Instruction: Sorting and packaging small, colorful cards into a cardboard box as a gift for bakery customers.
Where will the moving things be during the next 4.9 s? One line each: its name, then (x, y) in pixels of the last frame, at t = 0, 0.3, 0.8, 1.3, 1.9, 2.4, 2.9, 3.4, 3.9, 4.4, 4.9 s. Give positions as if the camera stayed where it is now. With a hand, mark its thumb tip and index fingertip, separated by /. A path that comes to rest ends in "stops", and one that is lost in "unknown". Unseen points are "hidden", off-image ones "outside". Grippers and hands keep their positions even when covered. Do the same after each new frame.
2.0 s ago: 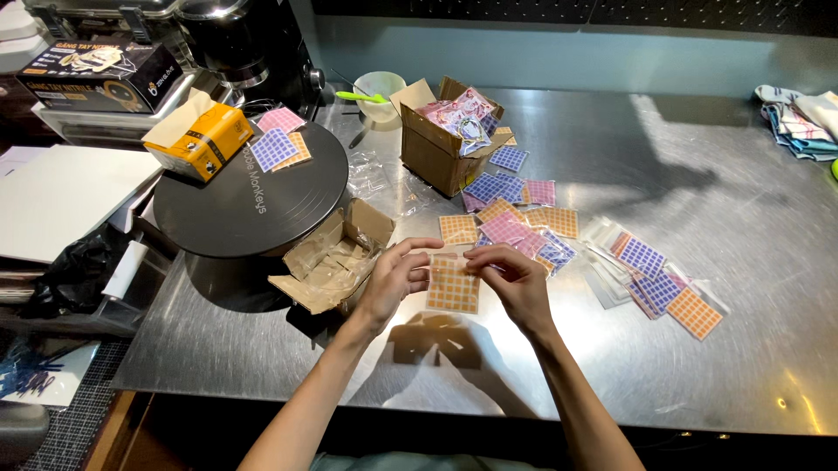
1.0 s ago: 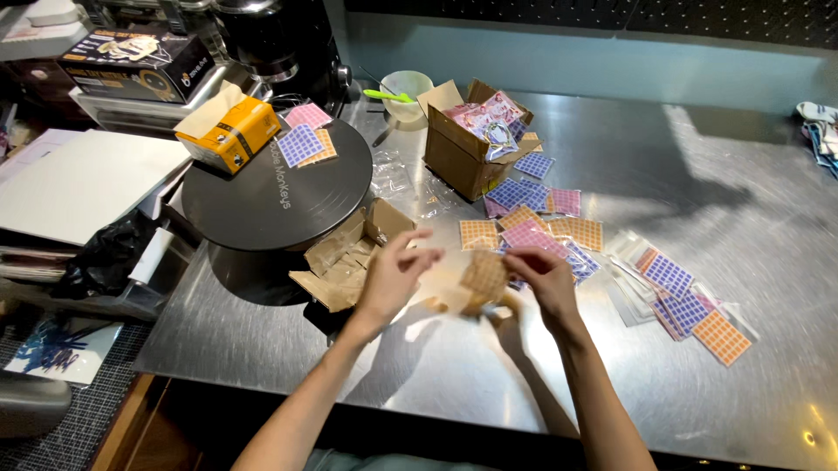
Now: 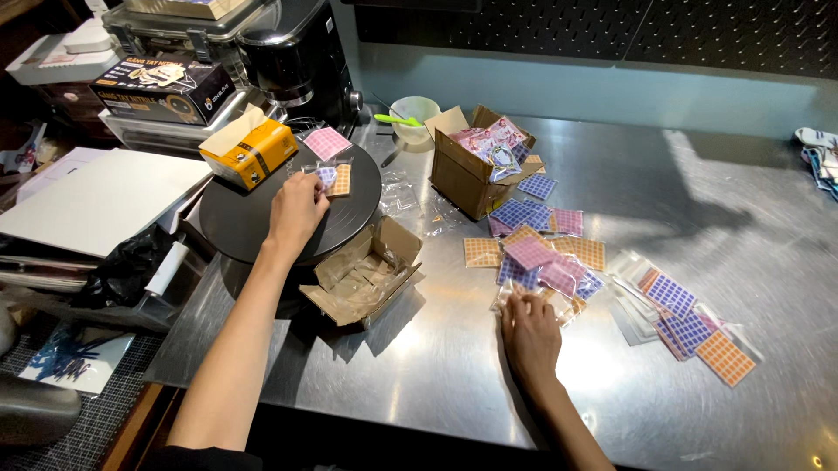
blue checkered card in clear sleeve: (326, 177) (384, 232) (467, 313) (479, 330) (495, 315) (496, 304) (491, 298) (489, 304) stops
left hand: (322, 195)/(318, 191) (380, 249)/(379, 238) (487, 365)/(476, 324) (475, 302)/(482, 297) (376, 242)/(381, 240) (368, 276)/(365, 273) (358, 270)/(360, 277) (355, 282)/(364, 264) (379, 277)/(365, 270) (374, 271)/(372, 246) (378, 262)/(365, 234)
right hand: (507, 305)/(513, 297) (508, 291)/(482, 292) (487, 302)/(484, 291) (481, 313)/(476, 297) (514, 293)/(508, 277) (517, 283)/(514, 267) (515, 280)/(513, 265) (504, 282)/(504, 268) (501, 285)/(500, 272) stops

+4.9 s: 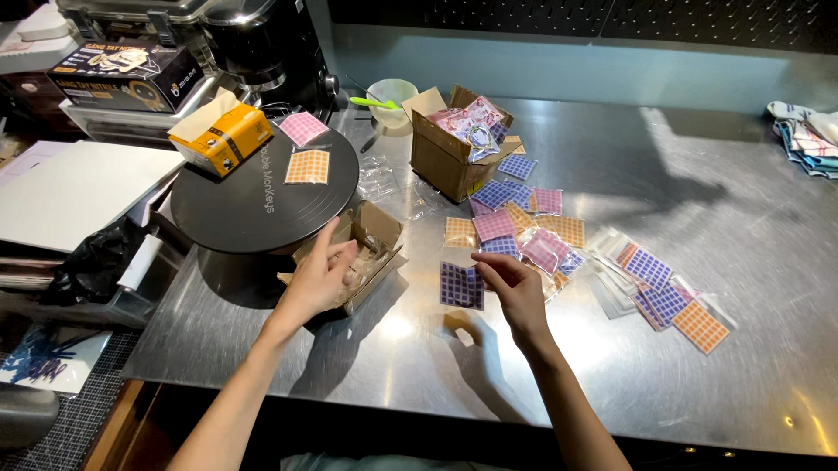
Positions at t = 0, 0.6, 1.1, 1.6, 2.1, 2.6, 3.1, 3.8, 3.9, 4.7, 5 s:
left hand: (354, 247)/(340, 219) (350, 237)/(368, 246) (357, 259)/(364, 262) (346, 243)/(352, 253) (342, 253)/(342, 226) (356, 265)/(347, 262) (360, 253)/(367, 239) (354, 262)/(345, 217) (351, 258)/(343, 213) (317, 224)/(335, 214) (297, 225)/(307, 208)
right hand: (477, 265)/(475, 254) (477, 266)/(475, 255) (477, 265)/(475, 254) (475, 265)/(474, 253) (473, 265)/(471, 253) (473, 265)/(472, 253) (470, 265)/(469, 253) (378, 271)/(357, 246) (378, 271)/(356, 249) (360, 248)/(362, 244) (374, 250)/(378, 250)

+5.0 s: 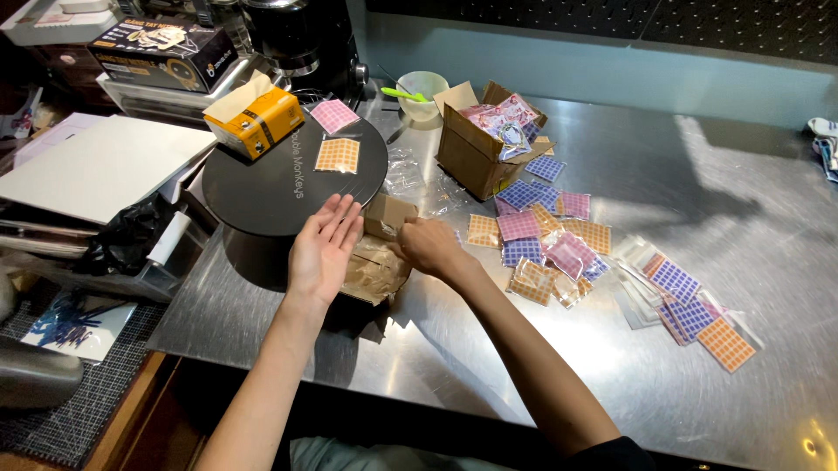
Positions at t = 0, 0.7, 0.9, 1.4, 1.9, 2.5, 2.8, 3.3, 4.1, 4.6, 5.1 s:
blue checkered card in clear sleeve: hidden hidden hidden (413, 281) (343, 277) (344, 267) (345, 266) (419, 265) (484, 283) (478, 278) (474, 275)
left hand: (330, 215)/(339, 198) (392, 227)/(382, 214) (449, 247)/(434, 231) (393, 257)/(394, 254) (316, 256)/(321, 251) (313, 247)/(318, 241) (316, 244)/(322, 239) (402, 236)/(406, 232) (471, 256)/(478, 244) (482, 259)/(474, 241) (480, 260)/(472, 240)
right hand: (399, 245)/(403, 245) (420, 184)/(411, 200) (442, 187)/(422, 206) (414, 205)/(415, 204) (400, 220)/(404, 216) (401, 234)/(401, 229) (417, 213)/(422, 212) (437, 238)/(431, 215) (508, 264)/(501, 251) (499, 263)/(494, 262) (506, 250)/(499, 226)

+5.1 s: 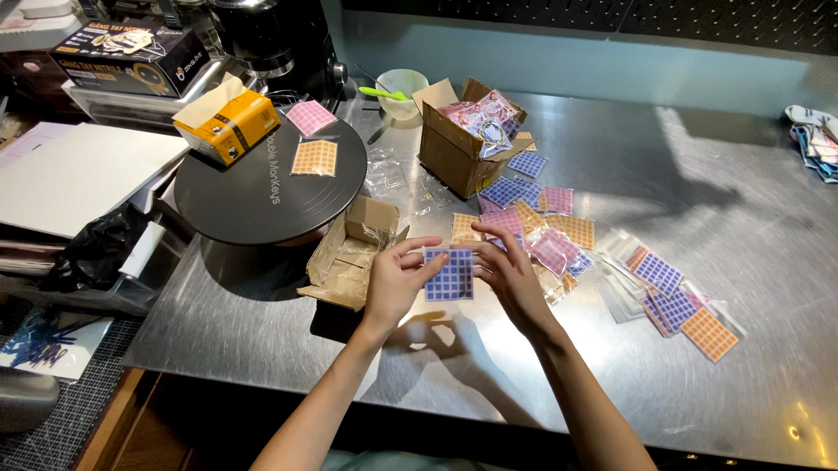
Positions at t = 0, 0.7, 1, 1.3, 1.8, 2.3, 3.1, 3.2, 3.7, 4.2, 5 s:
blue checkered card in clear sleeve: (448, 275) (510, 256) (495, 261) hidden hidden hidden hidden hidden hidden hidden hidden
orange checkered card in clear sleeve: (314, 157) (315, 160) (345, 175) (446, 255) (466, 275) (474, 276) (508, 270) (507, 266) (494, 270) (491, 271) (486, 273)
left hand: (453, 259)/(445, 239) (315, 165)/(282, 153) (350, 181)/(337, 168) (453, 270)/(438, 237) (471, 242)/(478, 238) (466, 249)/(470, 248) (360, 237)/(357, 236) (361, 249)/(352, 241) (356, 256)/(352, 243) (362, 249)/(352, 251) (377, 265)/(357, 229)
right hand: (480, 248)/(473, 223) (517, 238)/(542, 215) (487, 239)/(485, 225) (469, 236)/(467, 227) (479, 246)/(473, 233) (472, 260)/(468, 246) (519, 240)/(517, 227) (515, 239)/(512, 229) (503, 244)/(501, 233) (499, 243)/(495, 232) (493, 245)/(490, 235)

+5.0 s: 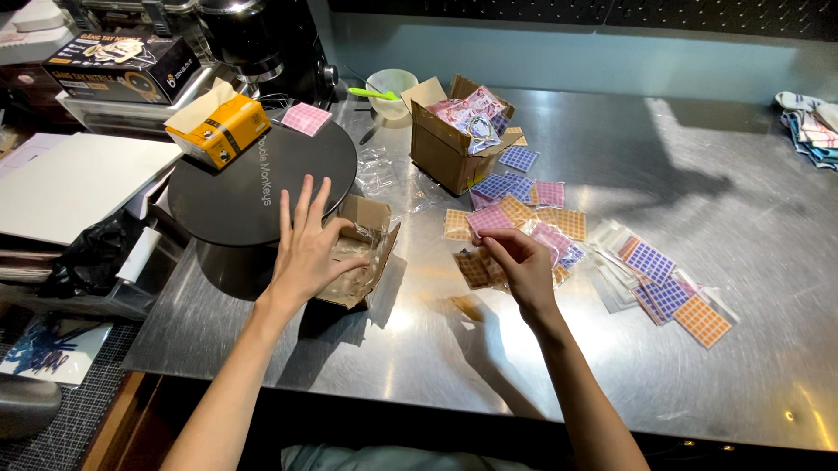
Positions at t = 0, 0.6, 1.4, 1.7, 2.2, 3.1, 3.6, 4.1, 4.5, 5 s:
orange checkered card in clear sleeve: (478, 267) (449, 269) (460, 268) stops
left hand: (370, 263)/(349, 227) (353, 242)/(356, 236) (341, 246)/(354, 248) (347, 250)/(359, 219) (347, 270)/(366, 215) (343, 251)/(347, 251) (360, 241)/(358, 228) (352, 255)/(358, 231) (359, 246)/(358, 242) (346, 258)/(361, 219)
right hand: (484, 239)/(480, 229) (452, 240)/(448, 232) (468, 242)/(464, 234) stops

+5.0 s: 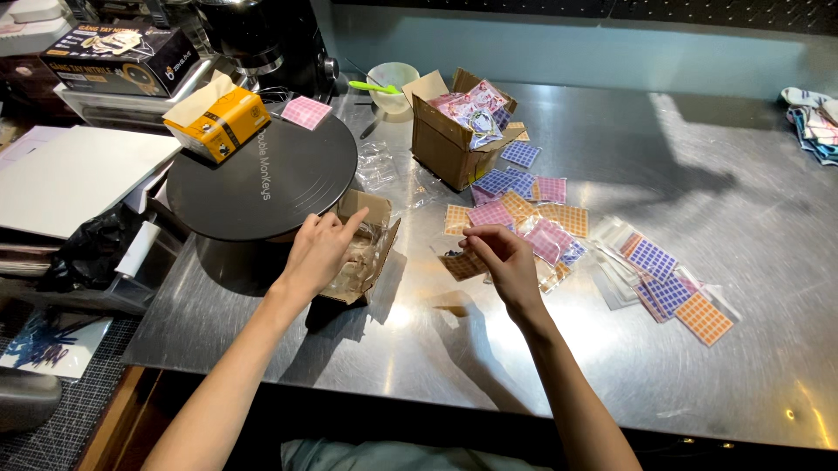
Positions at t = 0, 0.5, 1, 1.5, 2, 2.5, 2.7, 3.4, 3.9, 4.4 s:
orange checkered card in clear sleeve: (462, 263) (464, 262) (460, 268) (463, 289) (453, 289) (444, 289) (443, 291) (521, 220) (516, 215) (516, 215)
pink checkered card in clear sleeve: (306, 111) (306, 111) (306, 111) (306, 111) (306, 111) (306, 111) (306, 111) (305, 106) (328, 144) (455, 262)
left hand: (345, 255)/(361, 215) (345, 272)/(357, 226) (462, 247)/(417, 211) (457, 266)/(456, 254) (439, 262)/(447, 249) (445, 265)/(431, 234) (443, 265)/(433, 234) (339, 135)/(306, 109) (314, 166)/(323, 144) (449, 293)/(459, 273)
right hand: (469, 238)/(466, 228) (470, 238)/(467, 228) (475, 238)/(473, 227) (471, 262)/(469, 245) (469, 266)/(462, 257) (468, 271)/(456, 262) (472, 276)/(455, 262) (536, 214)/(541, 203) (478, 230)/(474, 218) (463, 247)/(451, 239)

